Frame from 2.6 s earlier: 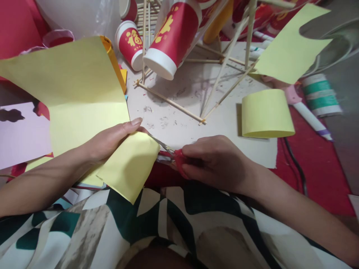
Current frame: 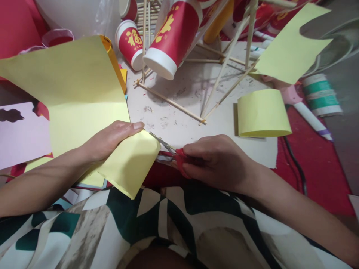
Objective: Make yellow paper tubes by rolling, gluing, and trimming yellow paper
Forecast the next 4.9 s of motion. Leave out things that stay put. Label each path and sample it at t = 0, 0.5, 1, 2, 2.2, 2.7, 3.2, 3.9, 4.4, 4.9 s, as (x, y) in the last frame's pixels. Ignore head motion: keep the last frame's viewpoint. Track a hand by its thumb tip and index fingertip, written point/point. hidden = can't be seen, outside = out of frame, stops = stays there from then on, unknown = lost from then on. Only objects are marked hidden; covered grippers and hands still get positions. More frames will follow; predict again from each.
yellow paper tube with closed end: (131, 162) (131, 161) (132, 150) (134, 146) (133, 145) (137, 151) (138, 152) (139, 155) (137, 154) (136, 156)
small red scissors: (176, 153) (176, 152) (179, 146) (178, 146) (186, 141) (177, 147) stops
left hand: (147, 127)/(148, 142) (142, 117)/(150, 137) (136, 112)/(150, 127) (140, 114)/(154, 128) (141, 111)/(153, 126) (144, 116)/(154, 130) (147, 121)/(155, 128) (149, 124)/(153, 135) (147, 122)/(152, 132) (150, 127)/(153, 137)
right hand: (179, 161)/(190, 169) (181, 159)/(192, 166) (181, 154)/(200, 165) (180, 155)/(198, 165) (181, 152)/(203, 162) (180, 157)/(195, 163) stops

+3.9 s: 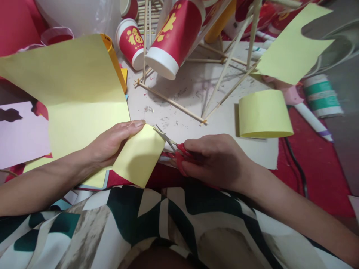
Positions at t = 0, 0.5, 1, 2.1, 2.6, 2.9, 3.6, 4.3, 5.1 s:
yellow paper tube with closed end: (140, 155) (138, 155) (137, 157) (137, 158) (137, 158) (137, 158) (126, 133) (162, 129) (149, 129)
small red scissors: (177, 149) (177, 149) (176, 149) (175, 149) (175, 149) (176, 150) (177, 134) (185, 135) (180, 133)
left hand: (151, 124)/(155, 136) (148, 123)/(153, 133) (151, 127)/(154, 137) (153, 126)/(155, 139) (152, 127)/(154, 140) (153, 127)/(152, 140) (132, 110)/(140, 124) (128, 114)/(130, 101) (138, 154)/(150, 110)
right hand: (180, 158)/(198, 164) (181, 157)/(199, 164) (180, 157)/(197, 165) (179, 161)/(192, 167) (180, 159)/(198, 166) (180, 158)/(195, 166) (178, 146)/(192, 144) (185, 139)/(193, 141) (178, 140)/(194, 140)

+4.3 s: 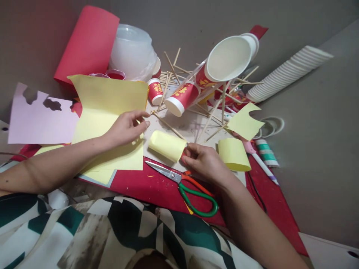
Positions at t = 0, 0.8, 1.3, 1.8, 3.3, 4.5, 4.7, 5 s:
yellow paper tube with closed end: (167, 146) (160, 142) (154, 120) (152, 136) (156, 141) (148, 138) (158, 141) (161, 148)
small red scissors: (184, 155) (180, 152) (178, 149) (177, 150) (178, 185) (184, 146) stops
left hand: (153, 125)/(152, 119) (154, 153)/(166, 128) (151, 123)/(155, 106) (156, 151)/(163, 112) (185, 177)/(177, 185) (148, 142)/(142, 145) (153, 147)/(151, 150) (157, 149)/(154, 153)
right hand: (184, 158)/(190, 160) (179, 157)/(191, 159) (178, 158)/(188, 162) (179, 158)/(187, 162) (238, 220)/(197, 199) (196, 142)/(196, 131) (174, 156)/(165, 139) (169, 154)/(170, 155)

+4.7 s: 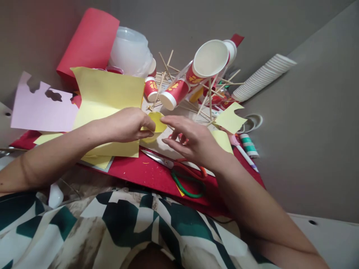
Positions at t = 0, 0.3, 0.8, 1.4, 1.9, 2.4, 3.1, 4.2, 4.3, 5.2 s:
yellow paper tube with closed end: (153, 126) (155, 133) (172, 112) (158, 115) (158, 119) (156, 116) (156, 113) (155, 110) (153, 108) (164, 103)
left hand: (148, 134)/(147, 138) (152, 136)/(149, 139) (156, 74)/(159, 84) (141, 87)/(160, 102) (141, 87)/(164, 104) unknown
right hand: (167, 139)/(159, 124) (163, 140)/(164, 142) (177, 124)/(176, 124) (156, 137)/(154, 127) (163, 129)/(157, 129) (165, 131)/(157, 123) (172, 108)/(173, 119) (173, 104)/(172, 105) (163, 114)/(163, 110) (172, 111)/(173, 115)

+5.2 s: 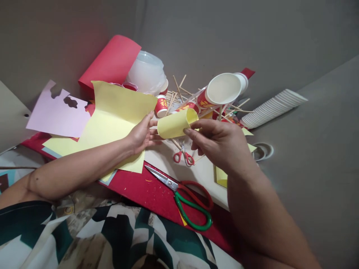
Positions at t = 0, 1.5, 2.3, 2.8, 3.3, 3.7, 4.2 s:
yellow paper tube with closed end: (177, 123) (170, 147) (173, 141) (171, 137) (150, 121) (130, 114) (128, 112)
large yellow paper sheet: (118, 121) (118, 121) (116, 141) (118, 144) (113, 149) (115, 153) hidden
left hand: (155, 108)/(165, 124) (177, 147)/(172, 147) (119, 115)/(119, 121) (110, 147)/(112, 151) (105, 166)/(106, 162) (108, 152)/(111, 133) unknown
right hand: (184, 132)/(184, 136) (182, 151)/(176, 140) (181, 148)/(179, 147) (178, 144)/(177, 146) (156, 129)/(157, 133) (137, 117)/(138, 121) (135, 114)/(132, 107)

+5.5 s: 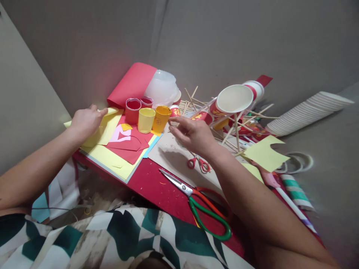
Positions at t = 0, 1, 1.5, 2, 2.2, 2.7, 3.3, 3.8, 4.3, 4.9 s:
large yellow paper sheet: (99, 126) (102, 121) (103, 122) (95, 117) (105, 117) stops
flattened open yellow paper tube: (252, 172) (252, 172) (252, 172) (252, 172) (252, 172) (252, 172) (252, 172) (259, 166) (228, 158) (180, 133)
left hand: (99, 117)/(105, 113) (122, 124)/(112, 119) (121, 122)/(115, 114) (121, 117)/(115, 112) (122, 110)/(119, 104) (233, 197)/(220, 190) (227, 166)/(224, 170) (241, 162)/(238, 160) (221, 158)/(216, 145) (178, 136)/(188, 114)
right hand: (172, 129)/(168, 121) (179, 136)/(174, 128) (181, 153)/(177, 147) (217, 165)/(209, 157) (242, 163)/(235, 156) (250, 164)/(253, 160) (255, 164)/(252, 168) (277, 174)/(275, 175) (248, 173)/(244, 174) (267, 167)/(273, 155)

